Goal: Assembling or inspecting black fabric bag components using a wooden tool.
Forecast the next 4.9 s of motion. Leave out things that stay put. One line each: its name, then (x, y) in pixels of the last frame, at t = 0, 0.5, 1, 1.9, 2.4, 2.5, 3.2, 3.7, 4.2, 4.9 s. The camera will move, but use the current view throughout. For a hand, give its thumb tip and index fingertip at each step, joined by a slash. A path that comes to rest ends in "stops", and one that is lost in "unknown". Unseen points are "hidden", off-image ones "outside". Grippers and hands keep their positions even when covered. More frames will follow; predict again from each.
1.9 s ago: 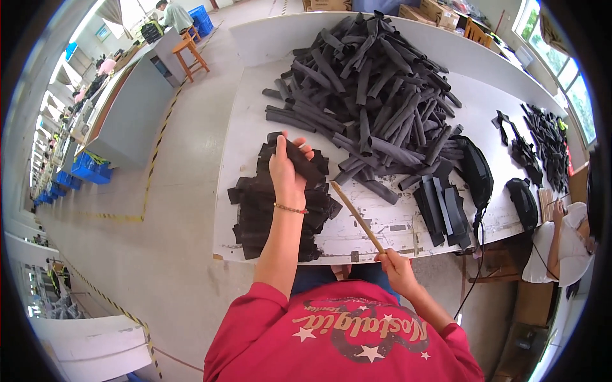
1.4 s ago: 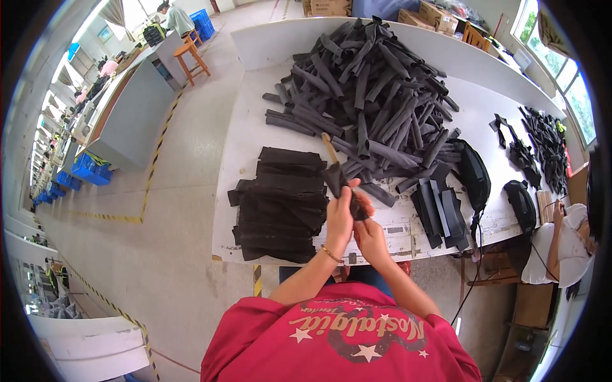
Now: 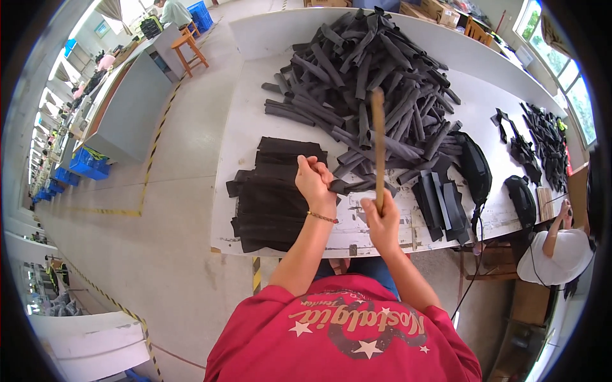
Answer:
wooden stick tool: (379, 151) (429, 111) (383, 123) (406, 108) (364, 169) (361, 171) (328, 173) (332, 194) (332, 181) (348, 219)
black fabric sleeve: (351, 186) (386, 175) (369, 193) (405, 129) stops
black fabric sleeve: hidden hidden hidden hidden (306, 151) (306, 150) (324, 177) (320, 169) (327, 182) (326, 180)
left hand: (300, 156)/(315, 158) (375, 206)/(375, 218) (365, 163)/(371, 166) (315, 144)/(314, 141) (304, 149)/(303, 145) (306, 150)/(304, 146) (325, 171)/(330, 169) (327, 167)/(331, 168) (321, 160)/(329, 156) (277, 146)/(289, 141)
right hand: (362, 203)/(368, 194) (403, 158)/(400, 162) (383, 178)/(383, 183) (414, 152)/(411, 149) (399, 196)/(399, 190) (397, 197)/(397, 190) (349, 212)/(345, 205) (348, 234)/(342, 233) (349, 225)/(344, 224) (367, 256)/(366, 260)

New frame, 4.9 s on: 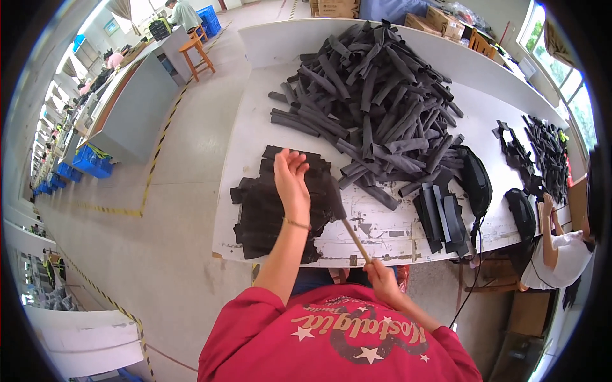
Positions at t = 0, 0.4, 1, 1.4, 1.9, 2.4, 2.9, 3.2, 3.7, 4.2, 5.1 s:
wooden stick tool: (350, 230) (343, 248) (411, 146) (418, 148) (454, 129) (405, 135) (395, 141) (387, 149) (421, 102) (362, 186) (339, 177)
black fabric sleeve: (330, 191) (319, 203) (365, 196) (377, 193) (401, 204) (375, 216) (374, 215) (364, 217) (386, 161) (385, 124) (385, 124)
black fabric sleeve: hidden hidden hidden hidden hidden hidden hidden hidden hidden (310, 163) (344, 181)
left hand: (284, 156)/(296, 152) (303, 160)/(312, 164) (338, 170)/(346, 175) (362, 176)/(363, 174) (386, 255)/(381, 266) (381, 194)/(381, 191) (370, 190)/(373, 192) (364, 180)/(368, 183) (308, 145)/(307, 146) (308, 167)/(307, 164) (346, 177)/(344, 169)
right hand: (368, 267)/(366, 271) (370, 288)/(372, 292) (378, 200)/(383, 189) (394, 191)/(396, 201) (427, 162)/(421, 173) (393, 185)/(393, 191) (390, 194)/(389, 193) (380, 201)/(380, 205) (405, 152)/(406, 151) (393, 211)/(394, 203) (361, 211)/(358, 201)

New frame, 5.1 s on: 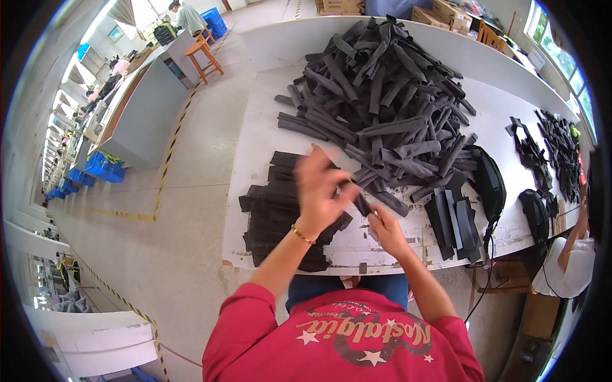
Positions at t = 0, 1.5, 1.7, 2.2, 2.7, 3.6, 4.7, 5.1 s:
wooden stick tool: (346, 183) (344, 235) (355, 247) (377, 227) (364, 149) (393, 136) (373, 176) (363, 184)
black fabric sleeve: (350, 189) (329, 206) (336, 214) (339, 192) (365, 223) (385, 214) (373, 114) (373, 114)
left hand: (351, 187)/(349, 179) (321, 176)/(329, 184) (325, 175)/(333, 187) (306, 166)/(318, 173) (376, 196)/(370, 184) (376, 188)/(380, 189) (308, 164)/(308, 163) (316, 164)/(313, 161)
right hand: (369, 218)/(366, 207) (359, 266)/(357, 270) (375, 284)/(374, 288) (395, 267)/(402, 259) (387, 197)/(385, 198) (389, 192)/(389, 196) (404, 200)/(403, 192) (403, 210)/(402, 201)

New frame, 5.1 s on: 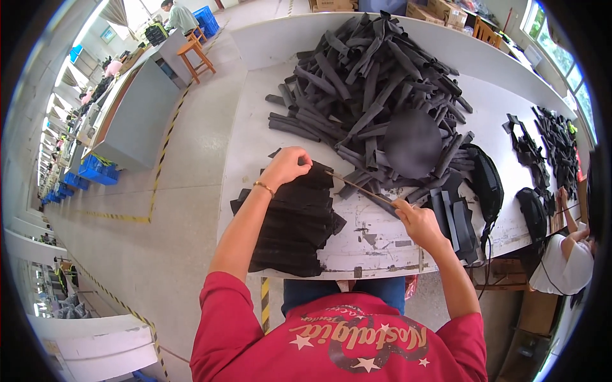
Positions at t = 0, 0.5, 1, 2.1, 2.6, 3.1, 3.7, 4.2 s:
wooden stick tool: (358, 187) (337, 195) (341, 204) (363, 239) (388, 238) (353, 180) (409, 94) (380, 135)
black fabric sleeve: (311, 167) (331, 189) (337, 202) (342, 206) (320, 201) (373, 220) (390, 195) (344, 206)
left hand: (309, 166)/(306, 163) (321, 171)/(309, 157) (334, 188)/(343, 189) (302, 178)/(327, 175) (265, 165)/(279, 171) (377, 226)/(379, 206) (363, 231)/(366, 232) (328, 175)/(338, 181)
right hand: (399, 213)/(397, 204) (365, 225)/(361, 227) (355, 242)/(350, 244) (380, 274)/(377, 282) (389, 286)/(393, 281) (380, 220)/(383, 222) (409, 160)/(404, 172) (372, 199)/(372, 203)

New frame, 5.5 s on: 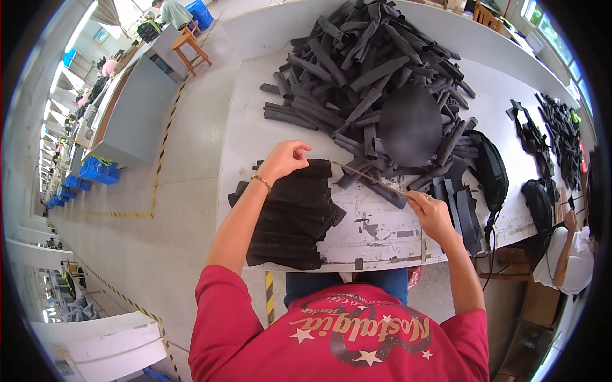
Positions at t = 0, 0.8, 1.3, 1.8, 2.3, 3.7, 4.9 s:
wooden stick tool: (369, 178) (365, 187) (360, 187) (352, 192) (318, 187) (356, 217) (384, 278)
black fabric sleeve: (308, 167) (310, 169) (309, 169) (348, 191) (318, 193) (303, 169) (305, 197)
left hand: (304, 163)/(309, 152) (302, 169)/(311, 155) (303, 170)/(313, 157) (343, 191)/(355, 180) (309, 178)/(318, 177) (283, 137)/(292, 143) (259, 148)/(272, 157)
right hand: (414, 202)/(412, 193) (408, 211)/(406, 203) (406, 214)/(405, 204) (374, 211)/(371, 198) (344, 227)/(344, 219) (382, 261)/(381, 263) (387, 292)/(390, 290)

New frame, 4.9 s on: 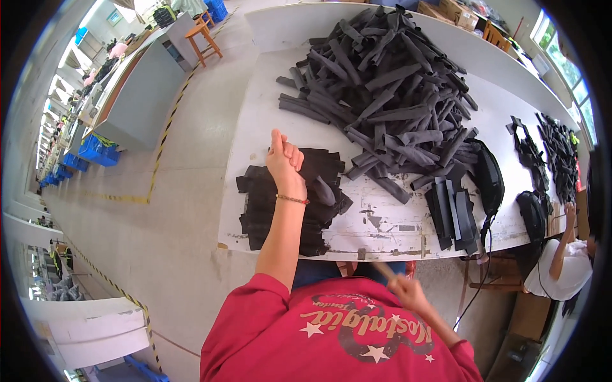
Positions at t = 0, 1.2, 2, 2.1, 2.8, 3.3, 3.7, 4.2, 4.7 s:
wooden stick tool: (384, 270) (413, 70) (448, 63) (436, 78) (379, 182) (357, 170) (334, 177) (345, 223) (360, 204)
black fabric sleeve: (316, 183) (390, 151) (400, 85) (389, 103) stops
black fabric sleeve: hidden hidden hidden (309, 156) (323, 159) (357, 163) (334, 181) (330, 193) (323, 169)
left hand: (277, 131)/(288, 142) (371, 171)/(361, 151) (347, 171)/(345, 175) (334, 159)/(333, 156) (333, 162)/(332, 158) (370, 178)/(370, 160) (328, 171)/(334, 168) (321, 161)/(325, 165) (302, 149)/(310, 150)
right hand: (386, 284)/(389, 282) (413, 128)/(407, 134) (436, 94)/(430, 95) (430, 118)/(424, 118) (418, 211)/(416, 202) (379, 203)/(376, 198) (353, 219)/(357, 225) (361, 256)/(358, 257) (388, 247)/(392, 238)

